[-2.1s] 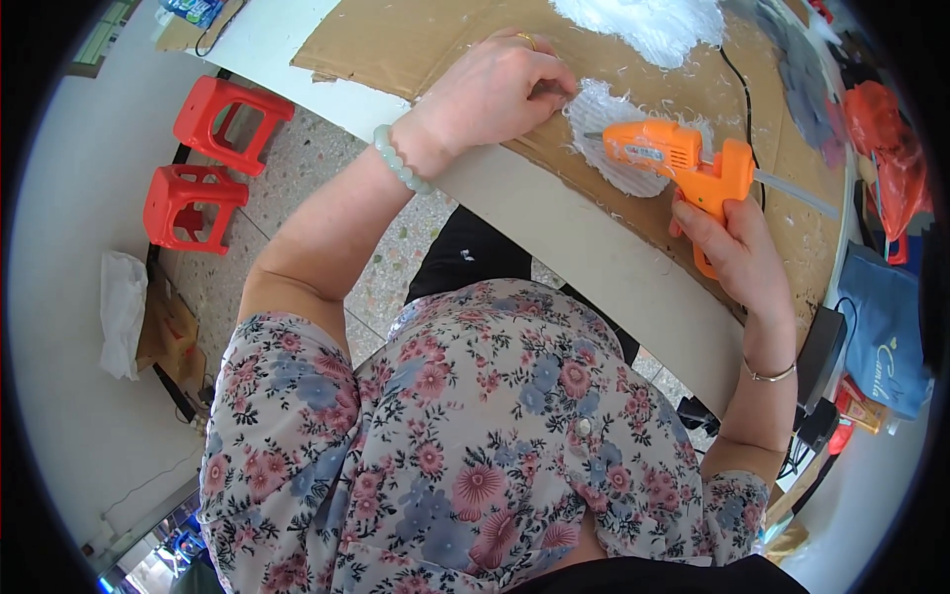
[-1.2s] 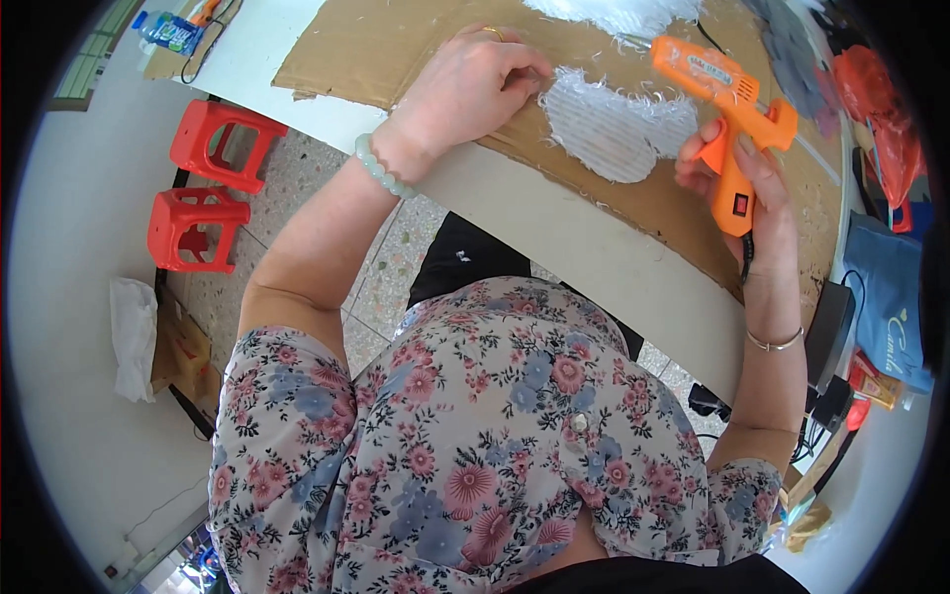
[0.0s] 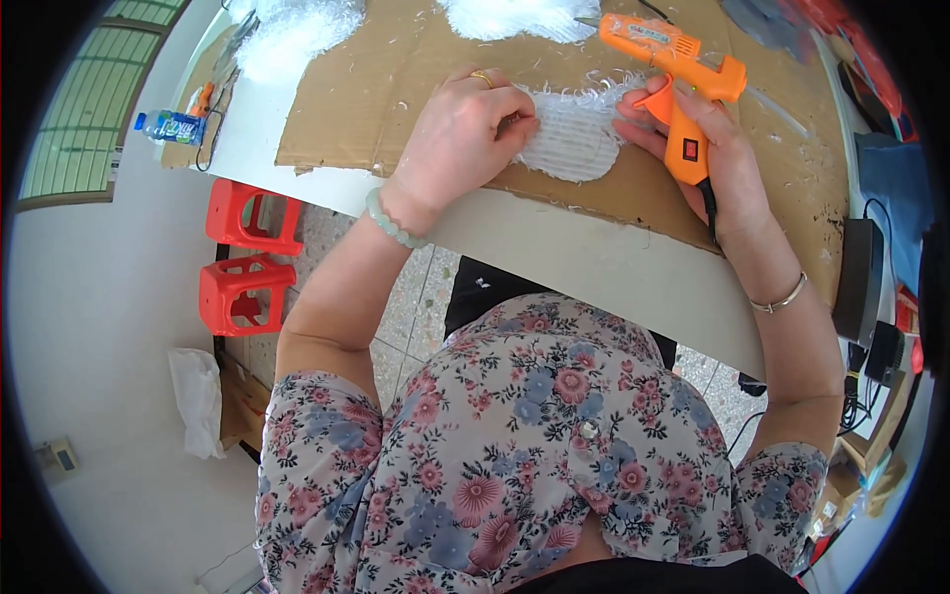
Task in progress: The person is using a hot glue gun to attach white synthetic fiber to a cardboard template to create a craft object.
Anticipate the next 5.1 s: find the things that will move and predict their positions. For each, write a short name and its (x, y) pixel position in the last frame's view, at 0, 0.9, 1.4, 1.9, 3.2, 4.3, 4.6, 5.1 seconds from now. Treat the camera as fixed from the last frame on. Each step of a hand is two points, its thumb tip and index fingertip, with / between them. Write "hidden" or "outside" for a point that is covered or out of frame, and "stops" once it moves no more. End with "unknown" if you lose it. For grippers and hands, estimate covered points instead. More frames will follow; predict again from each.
orange hot glue gun: (683, 77) (686, 80) (676, 120) (652, 133) (681, 133) (709, 128) (712, 128) (716, 121)
white fuzzy fabric wing piece: (572, 131) (569, 134) (569, 139) (568, 129) (575, 127) (581, 126) (579, 124) (594, 126)
left hand: (526, 120)/(527, 111) (481, 124)/(485, 100) (508, 164)/(511, 139) (509, 150)/(512, 143) (510, 133)/(513, 136) (555, 207)/(554, 189) (561, 196)/(566, 174) (573, 189)/(567, 172)
right hand: (685, 85)/(652, 83) (683, 85)/(648, 77) (679, 149)/(674, 157) (651, 180)/(656, 179) (688, 181)/(690, 167) (717, 171)/(716, 157) stops

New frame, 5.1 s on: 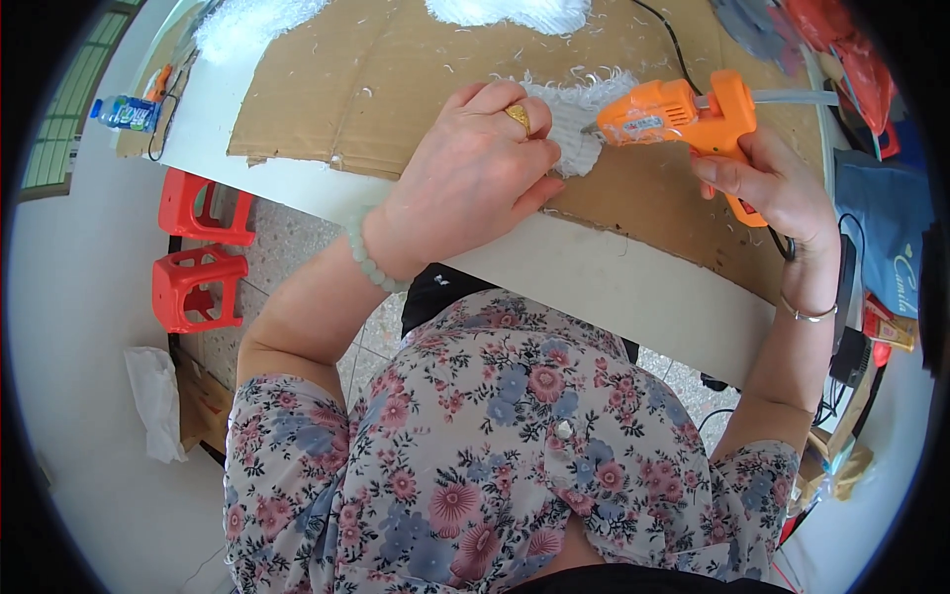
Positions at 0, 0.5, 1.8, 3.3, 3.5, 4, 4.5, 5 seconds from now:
orange hot glue gun: (698, 122) (698, 139) (680, 141) (693, 65) (687, 65) (684, 66) (677, 67) (677, 70)
white fuzzy fabric wing piece: (570, 119) (585, 115) (570, 116) (582, 101) (574, 104) (564, 106) (555, 110) (535, 111)
left hand: (544, 183)/(540, 166) (552, 175)/(538, 154) (545, 169)/(536, 138) (555, 171)/(562, 149) (542, 142)/(544, 135) (516, 120)/(530, 115) (528, 100)/(529, 88) (519, 225)/(526, 183)
right hand: (698, 167)/(692, 156) (704, 188)/(687, 156) (699, 196)/(673, 148) (702, 61)/(658, 45) (687, 61)/(643, 50) (678, 62)/(637, 55) stops

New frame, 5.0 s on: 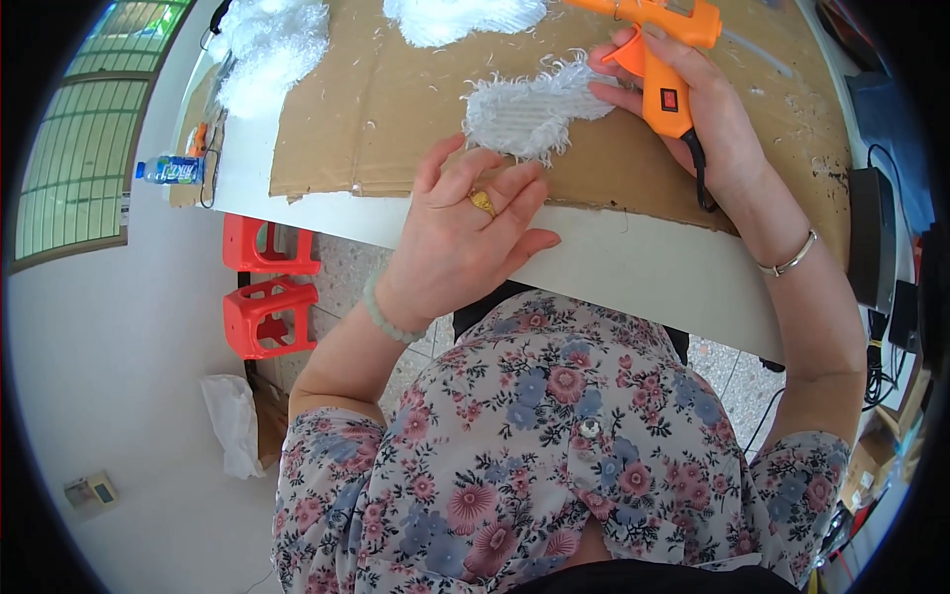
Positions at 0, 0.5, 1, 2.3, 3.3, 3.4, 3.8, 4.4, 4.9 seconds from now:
orange hot glue gun: (662, 33) (661, 32) (661, 34) (779, 123) (766, 133) (767, 132) (767, 140) (767, 157) (743, 150)
white fuzzy fabric wing piece: (531, 110) (534, 112) (534, 114) (594, 110) (607, 130) (608, 127) (606, 126) stops
left hand: (538, 226)/(534, 184) (527, 186)/(517, 132) (491, 136)/(476, 106) (567, 96)/(579, 83) (563, 111)/(590, 109) (564, 109)/(590, 107) (564, 106)/(588, 105) (564, 100)/(590, 100) (557, 99)/(591, 98)
right hand: (655, 29)/(616, 34) (657, 31)/(616, 42) (660, 32)/(622, 39) (781, 174)/(758, 145) (755, 173)/(747, 176) (758, 173)/(748, 174) (762, 180)/(754, 171) (762, 207)/(754, 185) (738, 198)/(737, 199)

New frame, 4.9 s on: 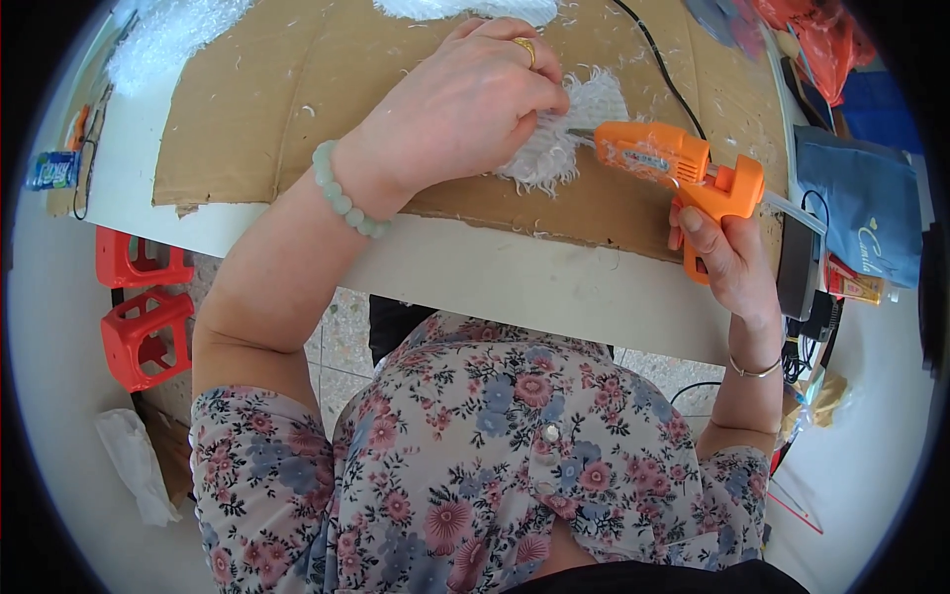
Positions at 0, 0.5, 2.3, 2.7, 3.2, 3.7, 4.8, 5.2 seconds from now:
orange hot glue gun: (690, 169) (756, 171) (687, 57) (687, 53) (673, 49) (703, 63) (651, 46) (631, 45)
white fuzzy fabric wing piece: (561, 128) (555, 123) (521, 117) (525, 119) (528, 121) (519, 119) (544, 105) (542, 100)
left hand: (520, 95)/(555, 100) (514, 91)/(540, 100) (537, 70)/(557, 76) (519, 73)/(552, 84) (520, 70)/(554, 80) (546, 76)/(553, 74) (530, 83)/(536, 78) (520, 108)/(529, 94)
right hand: (684, 211)/(674, 209) (765, 206)/(728, 195) (689, 61)/(644, 51) (688, 53)/(646, 45) (675, 52)/(630, 44) (702, 63)/(662, 50) (644, 44)/(604, 42) (625, 49)/(590, 40)

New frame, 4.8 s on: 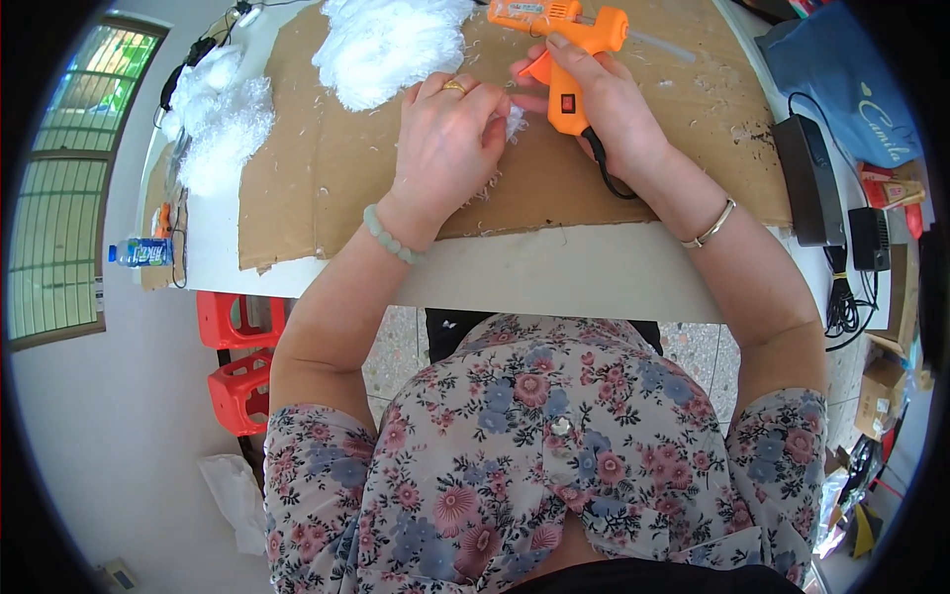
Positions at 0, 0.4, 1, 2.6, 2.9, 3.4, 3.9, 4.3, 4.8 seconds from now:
orange hot glue gun: (567, 39) (553, 48) (557, 40) (531, 42) (522, 49) (558, 29) (557, 21) (594, 18) (552, 12)
white fuzzy fabric wing piece: (508, 134) (504, 130) (504, 122) (462, 153) (464, 153) (473, 145) (475, 143) (437, 109) (454, 124)
left hand: (495, 120)/(494, 114) (496, 143)/(490, 129) (499, 125)/(493, 123) (424, 149)/(412, 132) (445, 169)/(427, 132) (439, 152)/(420, 127) (438, 166)/(440, 138) (369, 154)/(373, 123) (421, 153)/(420, 123)
right hand: (555, 41)/(532, 57) (545, 54)/(522, 61) (555, 51)/(529, 55) (536, 47)/(513, 65) (522, 55)/(500, 72) (553, 33)/(530, 50) (557, 26)/(525, 41) (585, 19)/(555, 25) (534, 51)/(517, 27)

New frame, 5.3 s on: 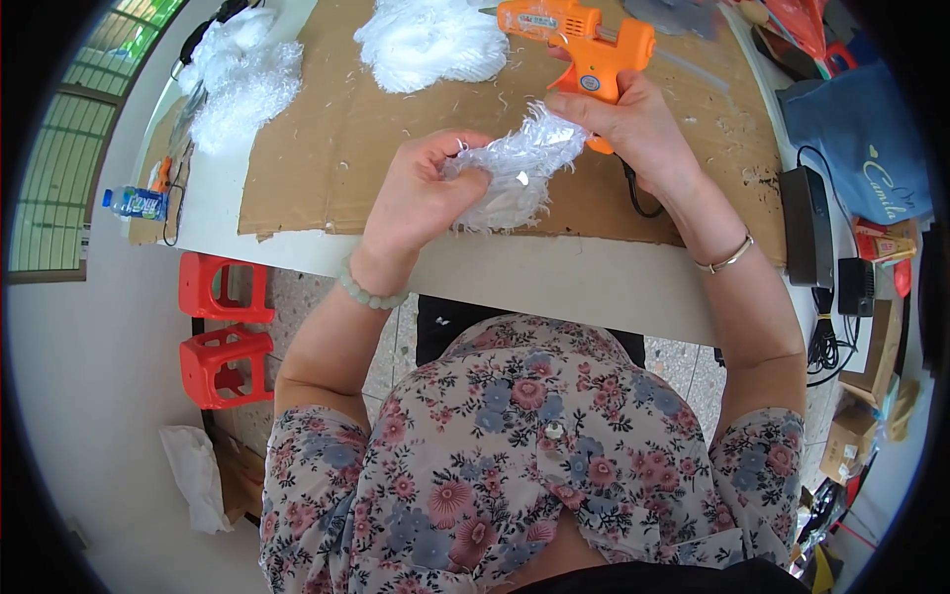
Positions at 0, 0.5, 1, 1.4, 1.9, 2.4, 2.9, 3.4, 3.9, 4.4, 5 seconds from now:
orange hot glue gun: (585, 45) (606, 42) (604, 42) (606, 44) (611, 36) (618, 41) (640, 46) (639, 58) (637, 62) (629, 60) (592, 55)
white fuzzy fabric wing piece: (520, 171) (509, 150) (513, 149) (509, 143) (518, 143) (507, 125) (178, 96) hidden hidden hidden hidden
left hand: (483, 174)/(495, 152) (458, 129)/(477, 114) (473, 145)/(488, 133) (454, 115)/(473, 112) (462, 128)/(472, 111) (464, 145)/(463, 97) (173, 113)/(173, 115) (200, 112)/(195, 113) (173, 107)/(176, 118) (340, 8)/outside outside
right hand: (554, 99)/(550, 61) (564, 101)/(561, 50) (572, 90)/(574, 50) (571, 96)/(571, 52) (575, 92)/(578, 71) (576, 93)/(579, 72) (608, 76)/(608, 46) (609, 91)/(618, 61) (607, 89)/(616, 65) (598, 86)/(597, 65) (565, 90)/(563, 72)

